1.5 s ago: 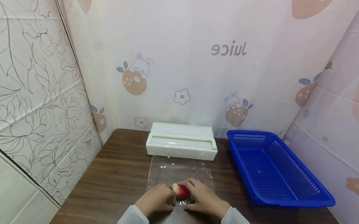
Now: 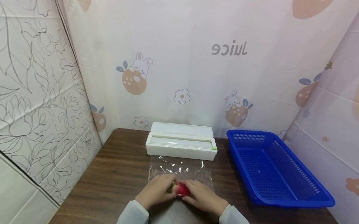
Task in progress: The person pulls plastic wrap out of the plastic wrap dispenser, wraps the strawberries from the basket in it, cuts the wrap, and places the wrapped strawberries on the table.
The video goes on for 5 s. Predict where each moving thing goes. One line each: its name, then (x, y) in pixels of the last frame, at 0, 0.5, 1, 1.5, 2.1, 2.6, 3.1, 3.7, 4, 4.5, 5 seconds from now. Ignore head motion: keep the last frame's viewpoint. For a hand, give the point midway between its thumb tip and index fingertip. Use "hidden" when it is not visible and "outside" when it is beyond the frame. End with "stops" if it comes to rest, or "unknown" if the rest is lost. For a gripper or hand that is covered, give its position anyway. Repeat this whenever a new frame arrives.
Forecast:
red strawberry: (180, 190) (179, 188) (180, 186) (181, 186) (181, 181) (181, 179) (181, 178) (180, 177) (179, 174) (179, 172) (179, 169)
clear plastic wrap sheet: (181, 177) (181, 174) (181, 173) (181, 171) (181, 171) (182, 171) (181, 170) (180, 168) (180, 166) (180, 165) (181, 163)
left hand: (182, 190) (181, 186) (181, 180) (185, 186) (185, 182) (186, 180) (185, 179) (185, 178) (182, 176) (172, 169) (183, 171)
right hand: (186, 190) (188, 185) (188, 183) (187, 182) (203, 184) (214, 178) (196, 175) (186, 179) (186, 176) (186, 171) (185, 168)

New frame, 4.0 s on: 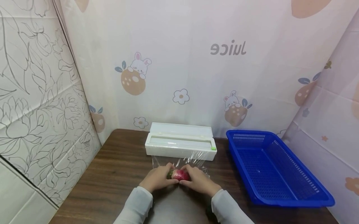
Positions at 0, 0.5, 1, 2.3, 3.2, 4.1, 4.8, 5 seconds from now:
red strawberry: (179, 175) (178, 172) (179, 170) (180, 164) stops
clear plastic wrap sheet: (179, 167) (180, 166) (180, 163) stops
left hand: (182, 177) (172, 170) (182, 171) (184, 163) (182, 161) (169, 151) (154, 138) (154, 139)
right hand: (185, 177) (185, 172) (185, 168) (194, 161) (191, 161) (192, 161) (194, 161) (195, 161)

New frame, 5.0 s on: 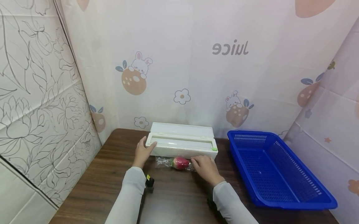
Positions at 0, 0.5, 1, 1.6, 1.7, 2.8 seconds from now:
right hand: (196, 161) (203, 157) (216, 147) (217, 150) (216, 150) (217, 153)

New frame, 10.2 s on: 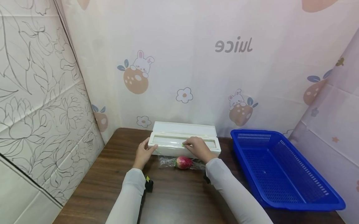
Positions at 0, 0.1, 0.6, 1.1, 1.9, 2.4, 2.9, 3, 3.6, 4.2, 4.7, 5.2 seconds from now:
green sliding cutter of the dispenser: (185, 145) (185, 145) (182, 145) (179, 145) (175, 145) (173, 144) (169, 145) (169, 145) (166, 144) (164, 144) stops
right hand: (189, 146) (189, 146) (186, 147) (184, 147) (180, 146) (177, 147) (175, 146) (175, 146) (173, 146) (169, 145) stops

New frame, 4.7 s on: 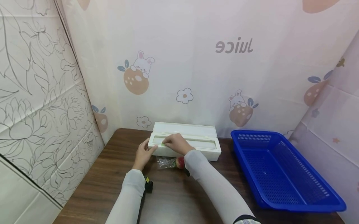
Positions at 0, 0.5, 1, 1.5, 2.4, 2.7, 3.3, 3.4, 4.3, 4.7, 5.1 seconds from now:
green sliding cutter of the dispenser: (164, 144) (163, 144) (160, 144) (158, 144) (154, 143) (151, 144) stops
left hand: (158, 142) (158, 142) (158, 142) (158, 142) (158, 142) (158, 142) (158, 143) (158, 142) (165, 146) (172, 152) (178, 160)
right hand: (168, 144) (167, 146) (165, 145) (162, 144) (159, 144) (156, 143) (156, 143) (157, 143) (188, 140) (194, 152) (195, 162)

